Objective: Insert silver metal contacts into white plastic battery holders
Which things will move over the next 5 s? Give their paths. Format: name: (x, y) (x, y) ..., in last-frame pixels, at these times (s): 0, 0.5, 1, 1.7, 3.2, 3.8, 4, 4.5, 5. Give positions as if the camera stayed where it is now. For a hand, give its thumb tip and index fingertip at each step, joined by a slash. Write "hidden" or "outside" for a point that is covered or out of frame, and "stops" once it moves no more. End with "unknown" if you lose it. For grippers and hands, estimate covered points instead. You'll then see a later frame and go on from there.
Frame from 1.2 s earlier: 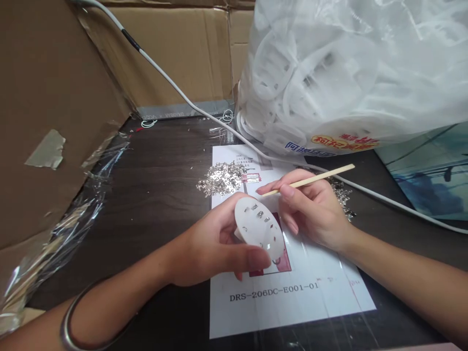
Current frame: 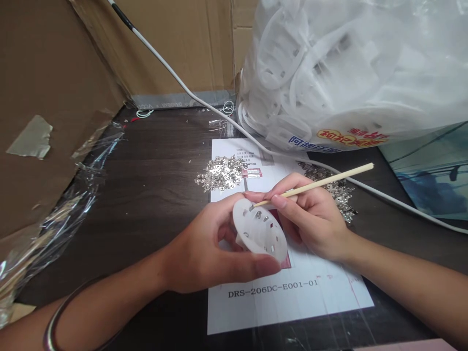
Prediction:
wooden chopstick: (313, 185) (311, 183) (312, 184) (313, 185) (320, 186) (325, 188) (326, 188) (333, 193) (330, 192)
left hand: (282, 274)/(282, 218) (292, 272)/(280, 222) (282, 273)/(282, 221) (287, 257)/(278, 234) (292, 270)/(278, 245) (291, 274)/(274, 237) (290, 276)/(274, 237) (289, 267)/(281, 233) (291, 265)/(278, 242)
right hand: (269, 194)/(273, 205) (270, 194)/(271, 204) (270, 196)/(269, 203) (265, 201)/(266, 207) (266, 205)/(268, 215) (273, 204)/(267, 210) (272, 206)/(269, 208) (268, 207)/(265, 213) (266, 207)/(264, 215)

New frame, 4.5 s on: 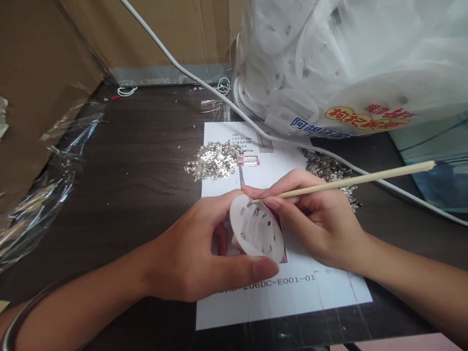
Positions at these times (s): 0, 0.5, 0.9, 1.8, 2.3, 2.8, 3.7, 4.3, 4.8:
wooden chopstick: (342, 183) (338, 182) (335, 181) (336, 181) (330, 176) (326, 176) (329, 173) (323, 172) (327, 176)
round white plastic battery holder: (257, 230) (257, 230) (258, 232) (258, 229) (258, 226) (258, 229) (255, 218) (256, 220) (256, 224)
left hand: (285, 270)/(277, 228) (288, 268)/(273, 238) (284, 271)/(274, 236) (290, 262)/(279, 244) (283, 264)/(275, 241) (284, 269)/(272, 233) (292, 266)/(277, 204) (288, 267)/(277, 214) (284, 278)/(276, 233)
right hand: (264, 199)/(260, 205) (261, 199)/(259, 208) (261, 201)/(261, 210) (257, 199)/(259, 207) (261, 197)/(262, 207) (260, 202)/(263, 208) (266, 193)/(269, 199) (265, 193)/(266, 198) (261, 198)/(265, 206)

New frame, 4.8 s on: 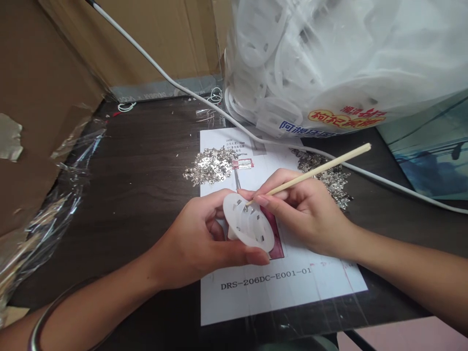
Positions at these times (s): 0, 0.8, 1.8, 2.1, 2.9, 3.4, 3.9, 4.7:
wooden chopstick: (309, 175) (312, 176) (317, 176) (317, 176) (359, 185) (337, 229) (330, 239) (341, 209)
round white plastic battery holder: (248, 222) (249, 225) (245, 226) (244, 222) (252, 221) (257, 200) (252, 197) (256, 188)
left hand: (274, 268)/(266, 229) (270, 267)/(264, 223) (259, 289)/(252, 219) (269, 271)/(261, 214) (271, 264)/(263, 198) (255, 240)/(246, 165) (255, 221)/(243, 181) (237, 190)/(239, 199)
right hand: (252, 198)/(257, 205) (250, 199)/(257, 211) (265, 195)/(271, 204) (259, 201)/(265, 206) (278, 171)/(260, 184) (271, 197)/(265, 192) (269, 207)/(266, 196) (263, 201)/(263, 168)

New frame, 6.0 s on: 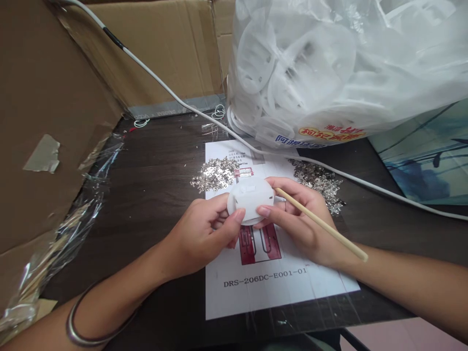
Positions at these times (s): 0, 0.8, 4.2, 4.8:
wooden chopstick: (321, 223) (324, 225) (465, 302) (280, 194)
round white plastic battery holder: (251, 201) (250, 211) hidden hidden
right hand: (255, 217)/(255, 189) (257, 224)/(252, 194) (380, 266)/(374, 257) (251, 174)/(239, 179)

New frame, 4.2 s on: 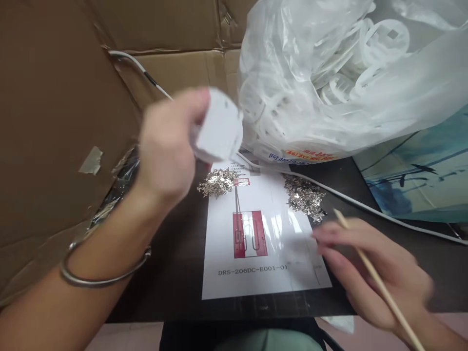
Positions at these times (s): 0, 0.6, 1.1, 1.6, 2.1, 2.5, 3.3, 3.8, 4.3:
wooden chopstick: (377, 280) (267, 201) (249, 198) (279, 207) (278, 204) (276, 215) (281, 203) (271, 212) (269, 213)
round white plastic battery holder: hidden (233, 229) (239, 240) (237, 221) (239, 200) (229, 197) (223, 210) (225, 216) (225, 217)
right hand: (332, 258)/(325, 249) (244, 183)/(236, 186) (231, 191)/(230, 194) (245, 190)/(248, 189) (251, 190)/(247, 190) (248, 194)/(238, 191) (244, 188)/(241, 187) (246, 192)/(235, 186) (244, 198)/(234, 194)

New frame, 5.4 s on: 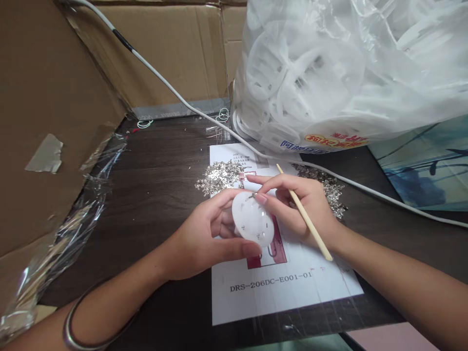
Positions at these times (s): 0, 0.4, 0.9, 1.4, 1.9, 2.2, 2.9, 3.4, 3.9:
wooden chopstick: (303, 213) (303, 216) (300, 215) (313, 212) (311, 221) (312, 215) (311, 209) (310, 208) (313, 210)
round white plastic battery holder: (253, 219) (248, 221) (250, 223) (251, 225) (253, 231) (252, 232) (251, 235) (251, 250) (251, 260)
small silver metal contact: (253, 196) (252, 202) (252, 204) (256, 203) (257, 209) (256, 210) (254, 212) (258, 221) (259, 227)
left hand: (263, 248)/(260, 201) (260, 236)/(263, 207) (257, 239)/(265, 211) (257, 238)/(271, 216) (264, 254)/(272, 216) (261, 250)/(277, 208) (250, 252)/(275, 202) (245, 277)/(279, 228) (253, 298)/(279, 248)
right hand: (256, 198)/(255, 200) (253, 204)/(258, 209) (251, 208)/(259, 209) (256, 204)/(261, 207) (255, 209)/(262, 212) (255, 212)/(264, 214) (255, 216)/(265, 211) (258, 223)/(270, 216) (259, 227)/(272, 238)

